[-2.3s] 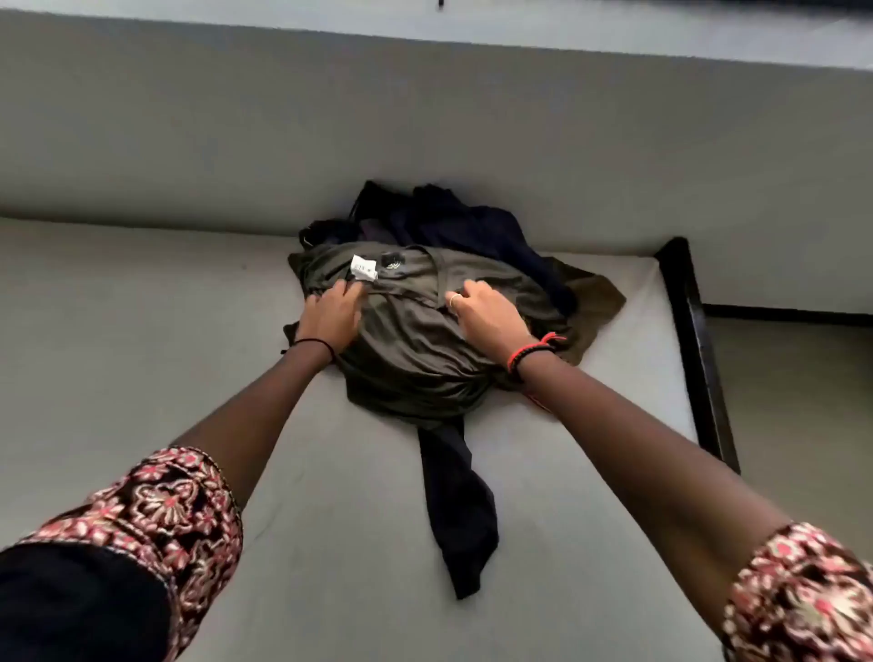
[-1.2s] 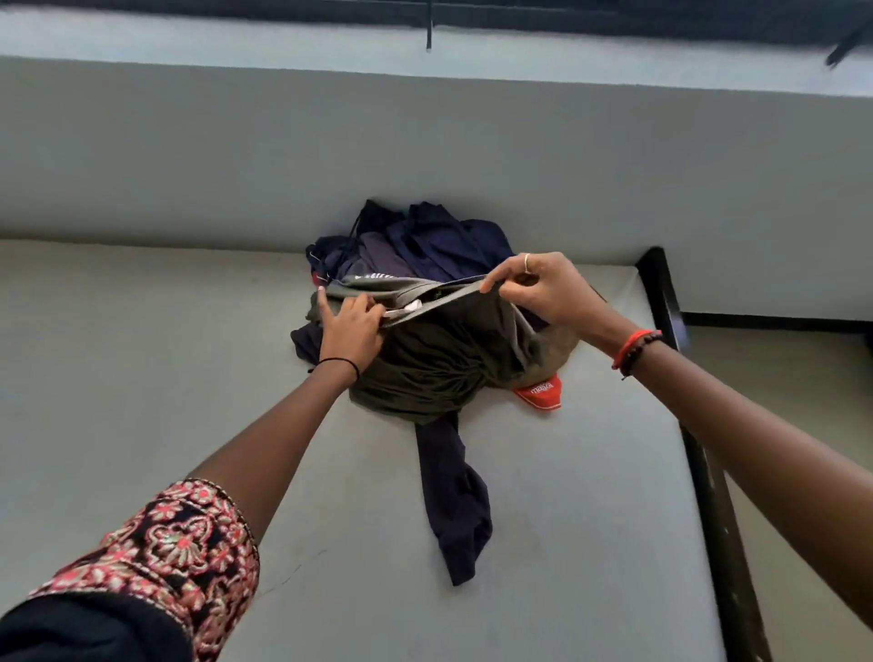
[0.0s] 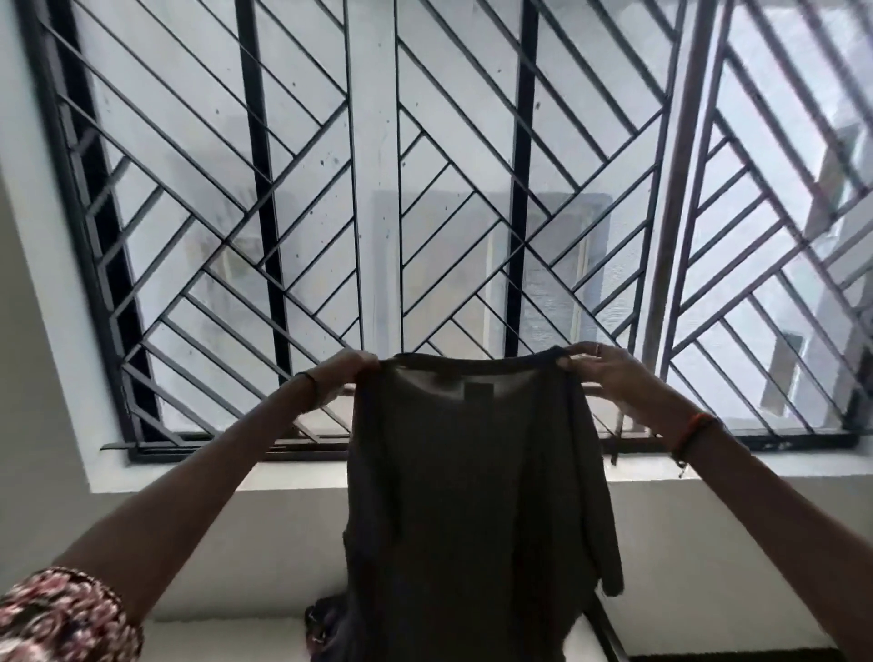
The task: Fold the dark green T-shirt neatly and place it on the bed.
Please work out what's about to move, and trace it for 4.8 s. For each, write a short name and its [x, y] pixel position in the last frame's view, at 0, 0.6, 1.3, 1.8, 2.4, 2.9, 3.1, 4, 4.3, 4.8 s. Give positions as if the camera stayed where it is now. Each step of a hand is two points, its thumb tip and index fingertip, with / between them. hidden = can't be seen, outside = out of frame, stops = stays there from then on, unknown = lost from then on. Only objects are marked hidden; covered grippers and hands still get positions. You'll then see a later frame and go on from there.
dark green T-shirt: [471, 512] [507, 479] [497, 512] [508, 506] [495, 543] [480, 466] [475, 456] [465, 472] [455, 466] [432, 487]
left hand: [387, 366]/[384, 371] [401, 282]/[417, 294] [495, 339]/[494, 342] [504, 347]/[499, 334] [517, 339]/[516, 350] [470, 280]/[476, 283] [471, 282]/[469, 293] [459, 292]/[459, 306] [440, 291]/[437, 303] [392, 346]/[388, 351]
right hand: [561, 366]/[556, 360] [637, 329]/[625, 315] [508, 338]/[516, 341] [514, 338]/[510, 336] [524, 398]/[529, 353] [561, 452]/[540, 414] [549, 485]/[538, 481] [460, 510]/[476, 511] [501, 501]/[500, 515] [587, 469]/[583, 473]

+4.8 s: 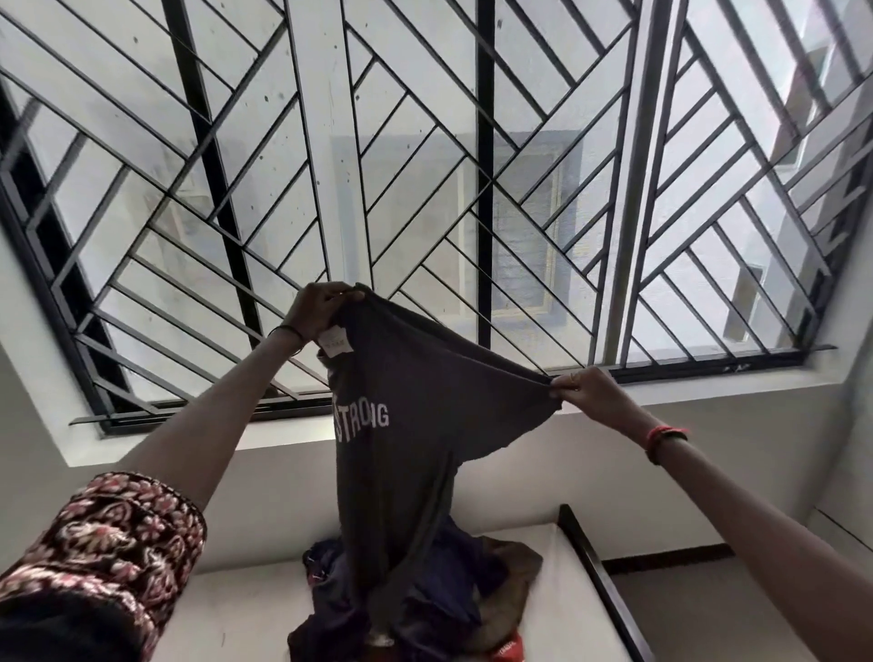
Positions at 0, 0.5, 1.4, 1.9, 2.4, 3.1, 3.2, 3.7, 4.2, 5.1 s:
dark green T-shirt: [409, 430] [481, 475] [514, 534] [573, 609] [612, 529] outside outside outside outside outside
left hand: [358, 295]/[355, 301] [367, 360]/[372, 359] [431, 422]/[433, 422] [492, 421]/[498, 418] [538, 404]/[539, 401] outside outside outside outside outside
right hand: [557, 400]/[553, 404] [596, 393]/[588, 385] [685, 494]/[677, 483] [751, 531]/[750, 524] [771, 500]/[772, 494] outside outside outside outside outside

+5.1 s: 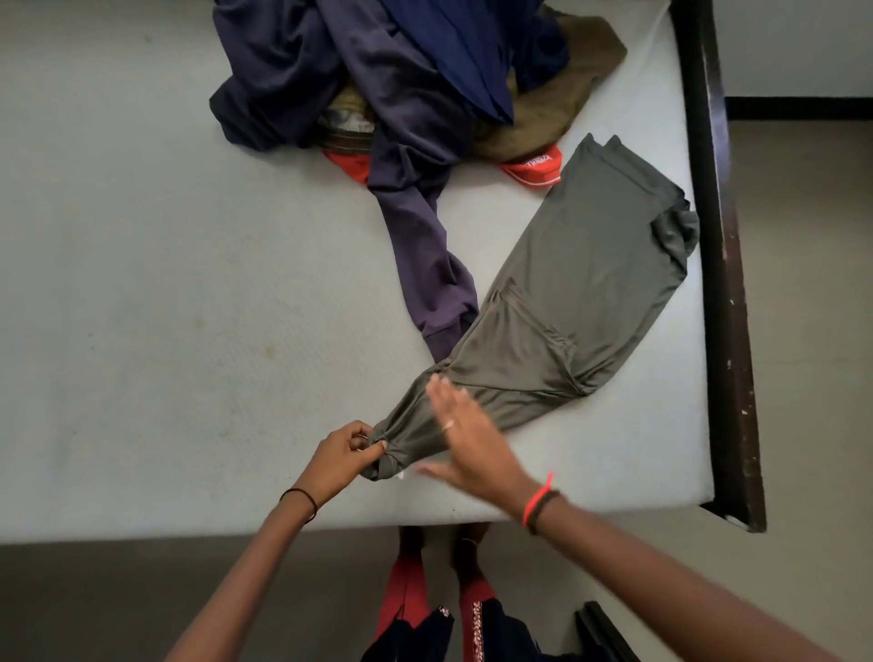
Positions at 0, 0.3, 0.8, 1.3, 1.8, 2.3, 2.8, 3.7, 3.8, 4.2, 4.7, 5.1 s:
dark green T-shirt: [559, 300] [557, 307] [545, 350] [570, 326] [566, 317] [554, 339] [541, 382] [535, 380] [536, 380] [546, 377] [564, 368] [545, 366]
left hand: [384, 443]/[381, 446] [401, 450]/[394, 451] [465, 412]/[471, 437] [457, 395]/[447, 402] [422, 412]/[471, 389] [439, 450]/[453, 424] [475, 437]/[455, 433] [581, 327]/[573, 334] [596, 331]/[579, 331] [646, 296]/[647, 305] [543, 383]/[547, 350] [464, 419]/[497, 382]
right hand: [418, 466]/[435, 386] [418, 484]/[418, 417] [411, 549]/[409, 478] [525, 358]/[515, 356] [459, 470]/[484, 409] [495, 483]/[490, 451] [531, 470]/[520, 463] [624, 329]/[635, 318] [613, 327]/[625, 316] [644, 329]/[656, 328] [550, 440]/[575, 394] [551, 459]/[553, 418]

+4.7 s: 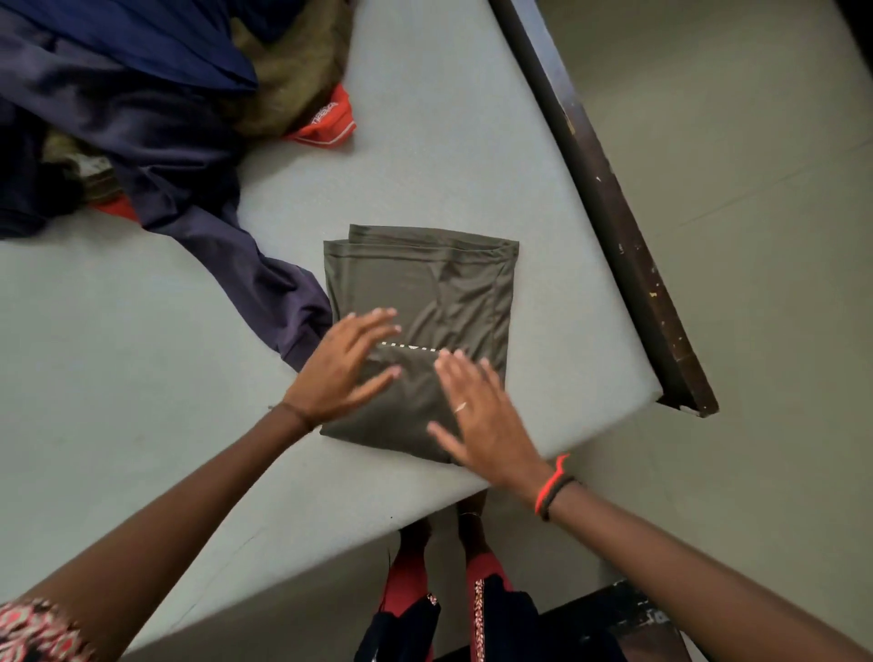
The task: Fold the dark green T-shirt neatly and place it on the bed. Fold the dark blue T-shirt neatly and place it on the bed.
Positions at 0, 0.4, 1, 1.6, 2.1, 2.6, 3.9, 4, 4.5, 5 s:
dark green T-shirt: [420, 338] [420, 339] [404, 344] [425, 310] [420, 306] [420, 297] [545, 291] [544, 296] [560, 317] [486, 219]
left hand: [397, 367]/[395, 327] [358, 428]/[378, 374] [333, 383]/[339, 374] [343, 246]/[339, 237] [395, 329]/[381, 339] [379, 302]/[360, 299] [536, 365]/[503, 334] [534, 364]/[501, 336] [465, 363]/[466, 354] [258, 319]/[270, 319]
right hand: [435, 421]/[444, 361] [465, 430]/[451, 386] [480, 393]/[455, 370] [502, 249]/[508, 247] [471, 287]/[497, 276] [469, 273]/[471, 276] [593, 345]/[596, 337] [592, 343]/[605, 340] [604, 354]/[631, 336] [404, 274]/[404, 256]

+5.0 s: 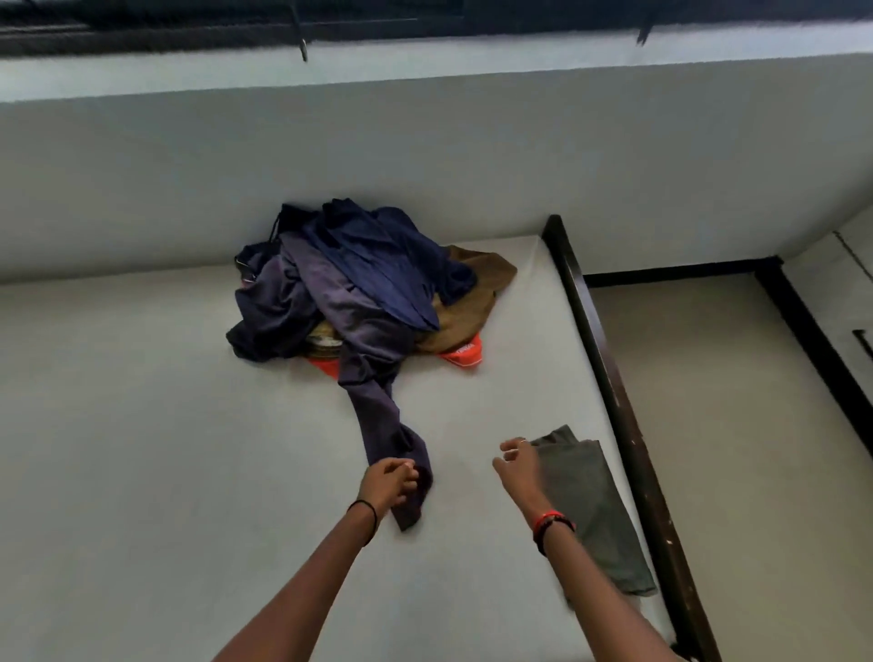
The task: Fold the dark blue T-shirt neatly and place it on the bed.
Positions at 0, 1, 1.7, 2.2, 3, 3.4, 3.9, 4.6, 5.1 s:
dark blue T-shirt: [389, 259] [368, 258] [371, 257] [326, 112] [301, 161] [438, 165] [539, 262] [430, 198] [548, 211]
left hand: [407, 467]/[413, 469] [368, 317]/[376, 318] [374, 164]/[371, 172] unknown
right hand: [498, 466]/[499, 454] [421, 322]/[418, 320] [387, 224]/[409, 177] outside outside unknown

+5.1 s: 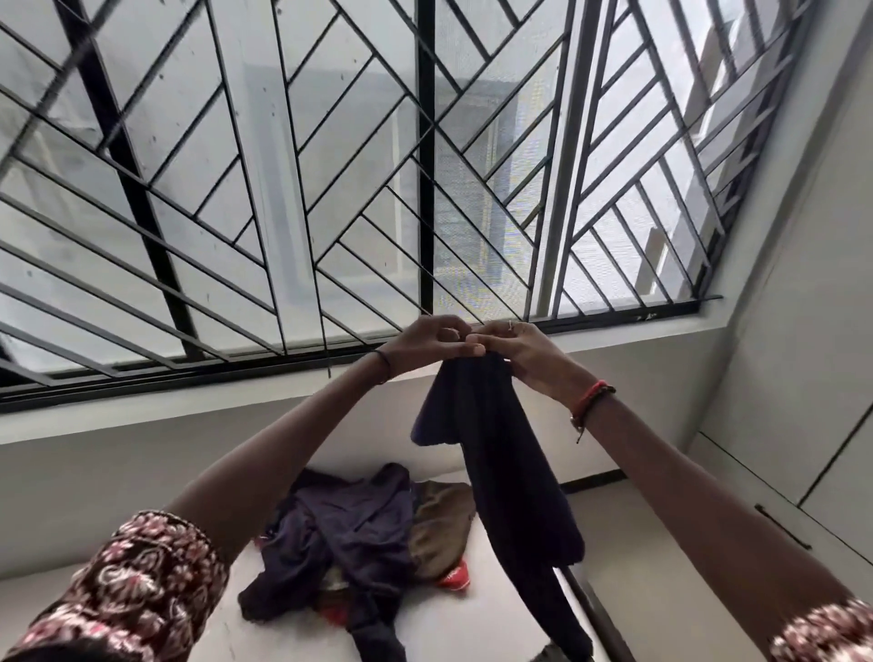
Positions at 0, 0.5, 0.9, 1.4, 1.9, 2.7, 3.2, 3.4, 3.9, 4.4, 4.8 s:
dark blue T-shirt: [505, 471] [443, 454] [423, 442] [424, 438] [416, 458] [451, 469] [426, 452] [417, 452] [430, 442] [444, 447] [443, 452]
left hand: [479, 352]/[473, 346] [479, 301]/[481, 291] [407, 290]/[408, 288] [394, 291]/[404, 298] [362, 326]/[381, 324] [444, 355]/[434, 358] [443, 309]/[439, 308] [406, 300]/[407, 296] [373, 324]/[369, 328] [385, 322]/[383, 330] [433, 321]/[426, 324]
right hand: [469, 338]/[467, 339] [483, 387]/[476, 373] [496, 414]/[498, 410] [465, 394]/[445, 404] [469, 353]/[466, 349] [444, 346]/[455, 343] [463, 387]/[448, 415] [472, 421]/[473, 424] [508, 352]/[512, 338] [490, 328]/[494, 324] [436, 326]/[445, 315]

